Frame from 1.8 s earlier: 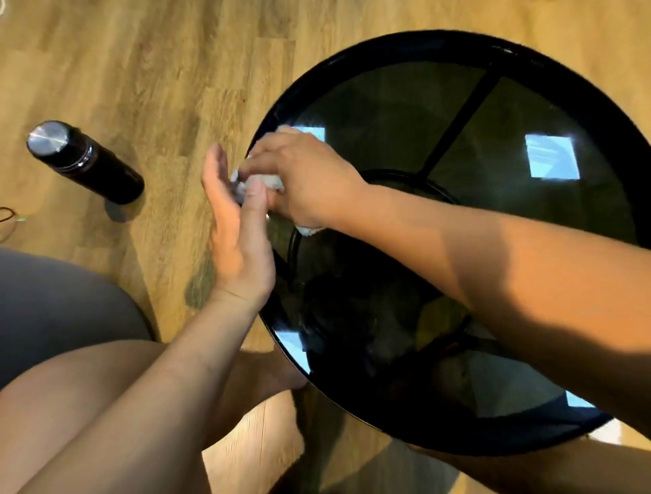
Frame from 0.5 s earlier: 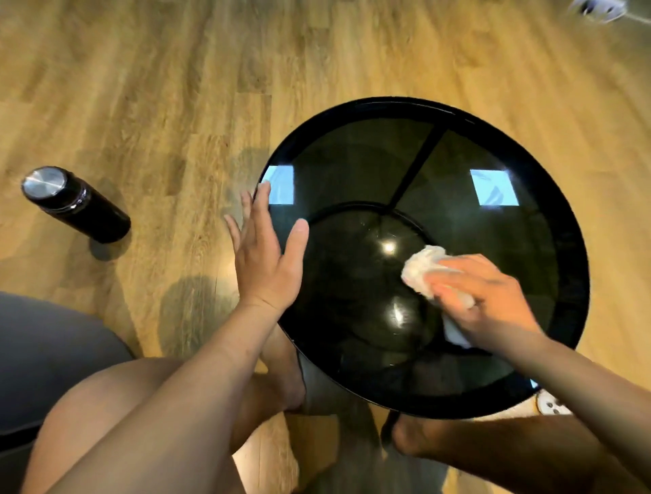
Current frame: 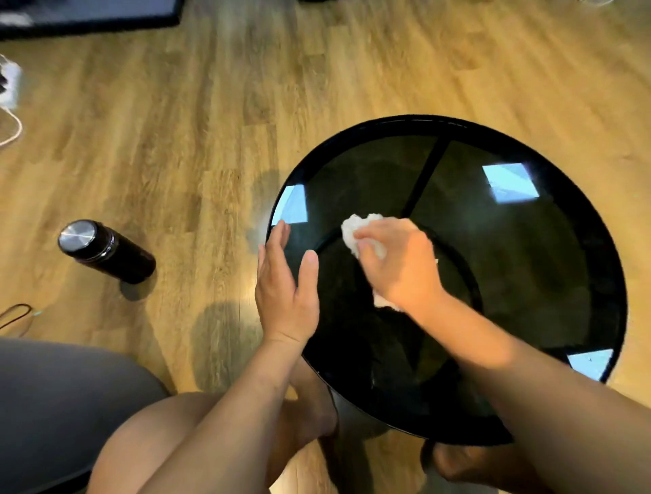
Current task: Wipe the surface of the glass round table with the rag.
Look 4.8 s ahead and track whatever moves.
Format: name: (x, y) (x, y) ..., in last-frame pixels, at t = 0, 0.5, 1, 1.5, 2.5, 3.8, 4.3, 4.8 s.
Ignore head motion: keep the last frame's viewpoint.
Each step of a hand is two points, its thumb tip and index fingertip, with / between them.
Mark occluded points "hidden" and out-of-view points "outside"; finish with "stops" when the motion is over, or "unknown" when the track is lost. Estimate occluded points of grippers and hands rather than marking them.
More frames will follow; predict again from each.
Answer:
white rag: (366, 244) (538, 269) (360, 185) (546, 262) (639, 314) (574, 244) (598, 260) (621, 290)
left hand: (308, 253)/(284, 221) (319, 259)/(294, 227) (318, 255)/(290, 226) (317, 257)/(290, 229) (328, 261)/(308, 233) (588, 319)/(571, 283) (593, 325)/(566, 283) (595, 325)/(570, 283)
right hand: (365, 246)/(359, 248) (539, 252)/(534, 243) (360, 180)/(355, 166) (553, 234)/(541, 225) (631, 261)/(618, 271) (600, 212)/(579, 207) (606, 222)/(618, 225) (624, 243)/(629, 250)

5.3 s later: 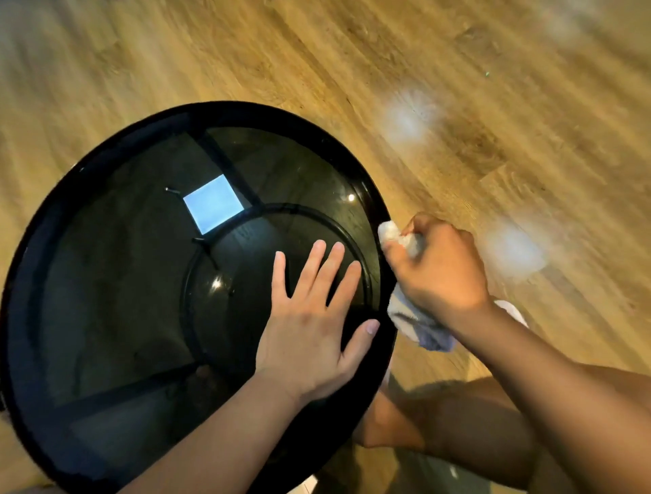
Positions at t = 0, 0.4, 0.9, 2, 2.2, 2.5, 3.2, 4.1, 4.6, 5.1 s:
white rag: (409, 295) (346, 177) (287, 132) (395, 240) (394, 342) (380, 252) (371, 239) (305, 446) (366, 413) outside
left hand: (371, 315)/(351, 266) (370, 315)/(351, 267) (371, 317)/(351, 267) (363, 308)/(350, 262) (362, 309)/(351, 264) (359, 308)/(348, 262) (357, 303)/(347, 258) (234, 478)/(227, 436) outside/(359, 483) outside
right hand: (382, 221)/(399, 229) (329, 134)/(339, 136) (246, 99)/(268, 100) (394, 204)/(381, 218) (404, 293)/(394, 272) (392, 194)/(382, 187) (386, 185)/(373, 199) (332, 399)/(376, 367) (380, 394)/(365, 396) outside/(235, 492)

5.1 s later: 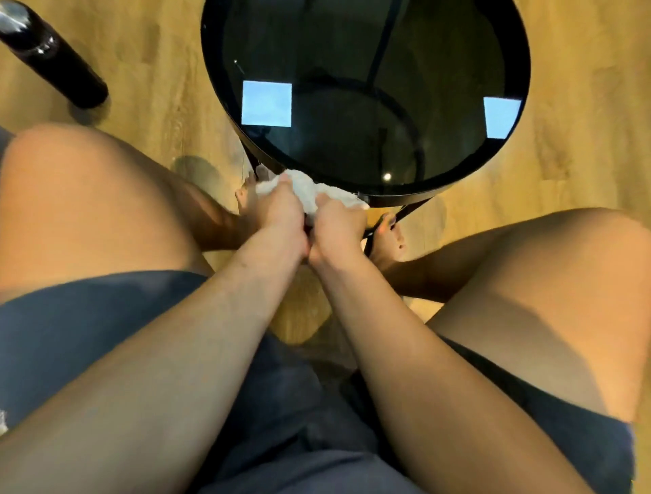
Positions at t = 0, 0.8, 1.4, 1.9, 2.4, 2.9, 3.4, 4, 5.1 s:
white rag: (308, 194) (234, 108) (204, 19) outside (228, 68) (283, 91) (319, 124) (221, 63) outside
left hand: (305, 203)/(305, 208) (258, 126)/(228, 111) (207, 16)/(195, 31) outside (237, 113)/(201, 70) (309, 93)/(299, 54) (383, 133)/(391, 95) (235, 65)/(216, 49) (277, 60)/(258, 33)
right hand: (316, 200)/(325, 194) (261, 152)/(244, 146) (258, 80)/(259, 49) (257, 81)/(259, 50) (402, 13)/outside (385, 108)/(382, 76) (385, 44)/(382, 3) (207, 56)/(204, 31) outside

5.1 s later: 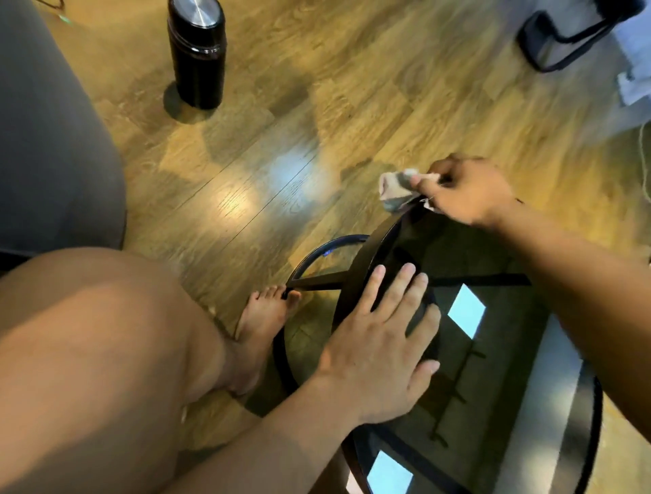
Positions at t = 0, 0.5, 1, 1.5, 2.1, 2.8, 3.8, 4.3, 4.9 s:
white rag: (405, 189) (424, 181) (556, 250) (601, 371) (472, 454) (407, 427) (609, 347) (439, 440) (435, 356)
left hand: (430, 350)/(427, 296) (464, 282)/(462, 247) (472, 287)/(466, 247) (474, 285)/(463, 247) outside/(514, 455) (463, 309)/(455, 255) (468, 305)/(462, 254) (439, 361)/(439, 304) (441, 350)/(430, 284)
right hand: (401, 182)/(422, 199) (440, 167)/(448, 190) (561, 228)/(568, 275) (582, 393)/(592, 396) (419, 491)/(431, 450) (376, 460)/(386, 411) (584, 367)/(600, 364) (436, 485)/(440, 438) (442, 393)/(444, 358)

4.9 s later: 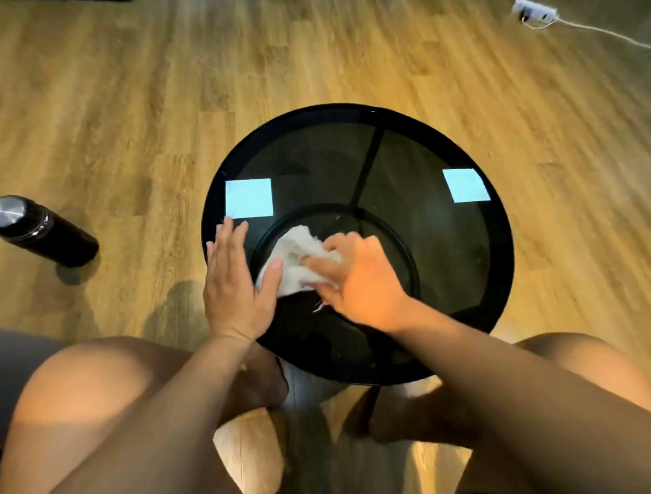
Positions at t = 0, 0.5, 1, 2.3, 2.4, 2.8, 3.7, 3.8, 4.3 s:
white rag: (298, 260) (283, 235) (411, 161) (462, 274) (459, 255) (464, 217) (334, 282) (335, 277) (342, 221)
left hand: (272, 256)/(245, 224) (267, 255)/(242, 221) (266, 253)/(240, 221) (293, 278)/(271, 244) (295, 277)/(273, 242) (301, 281)/(276, 243) (292, 277)/(271, 245) (289, 277)/(268, 244) (288, 275)/(270, 239)
right hand: (317, 277)/(313, 255) (284, 269)/(289, 256) (403, 173)/(417, 174) (432, 290)/(453, 252) (438, 272)/(449, 238) (452, 236)/(446, 214) (332, 326)/(310, 301) (347, 318)/(321, 294) (328, 261)/(315, 239)

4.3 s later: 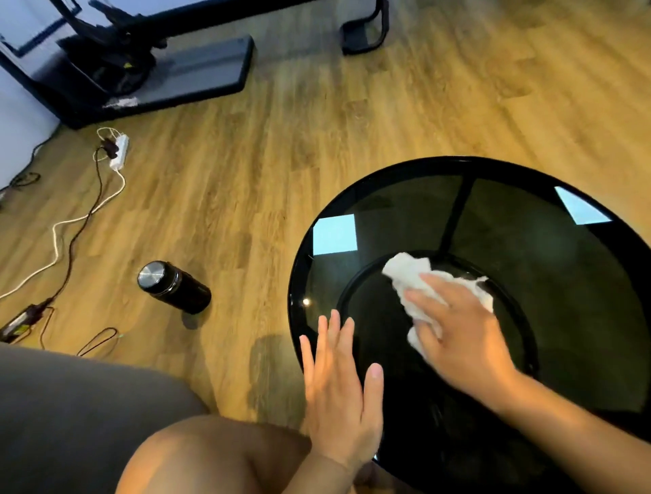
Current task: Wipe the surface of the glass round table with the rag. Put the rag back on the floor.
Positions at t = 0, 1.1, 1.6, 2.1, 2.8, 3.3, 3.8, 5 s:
white rag: (427, 293) (512, 406) (414, 438) (350, 444) (284, 443) (406, 493) (464, 465) (469, 446)
left hand: (369, 359)/(350, 316) (368, 361)/(350, 323) (375, 430)/(387, 401) (235, 408)/(242, 400) (159, 390)/(156, 424) (288, 449)/(293, 359) (302, 312)/(320, 302) (304, 470)/(311, 490)
right hand: (413, 340)/(397, 312) (512, 469)/(495, 422) (435, 396)/(384, 430) (431, 381)/(411, 399) (366, 374)/(345, 357) (480, 381)/(460, 382) (554, 388)/(590, 372) outside

